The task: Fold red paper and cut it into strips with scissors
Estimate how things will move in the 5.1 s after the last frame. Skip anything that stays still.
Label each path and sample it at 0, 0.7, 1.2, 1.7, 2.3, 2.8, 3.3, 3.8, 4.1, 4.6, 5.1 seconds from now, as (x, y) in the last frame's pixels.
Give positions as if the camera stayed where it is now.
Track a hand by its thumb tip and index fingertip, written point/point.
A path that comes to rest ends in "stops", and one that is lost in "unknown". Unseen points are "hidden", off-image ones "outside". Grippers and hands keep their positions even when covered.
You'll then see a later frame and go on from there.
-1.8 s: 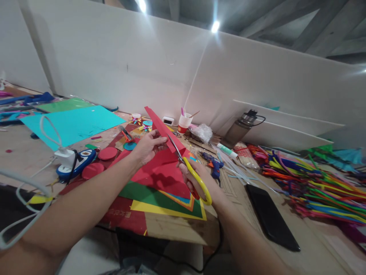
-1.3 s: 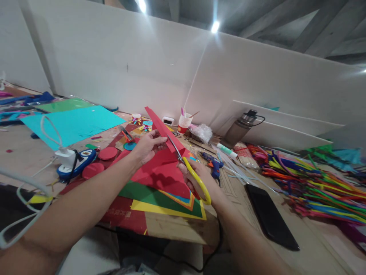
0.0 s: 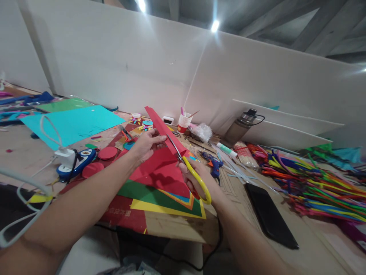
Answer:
right hand: (178, 164)/(179, 171) (178, 165)/(180, 171) (178, 165)/(182, 173) (178, 165)/(181, 173) (178, 166)/(179, 171) (178, 164)/(178, 170) (177, 165)/(179, 172) (178, 166)/(177, 170) (178, 166)/(181, 174) (178, 167)/(183, 178) (178, 168)/(185, 178)

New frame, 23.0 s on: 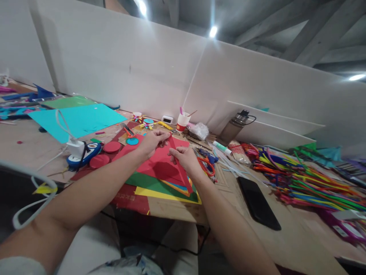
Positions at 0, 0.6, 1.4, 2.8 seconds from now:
folded red paper strip: (173, 147) (175, 150) (171, 145) (143, 128)
cut red paper strip: (182, 170) (185, 173) (181, 171) (176, 184)
left hand: (172, 134)/(169, 138) (178, 139)/(171, 144) (170, 133)/(166, 136) (145, 125)/(144, 127)
right hand: (169, 149)/(169, 156) (171, 149)/(171, 158) (169, 151)/(169, 159) (165, 173)/(165, 167)

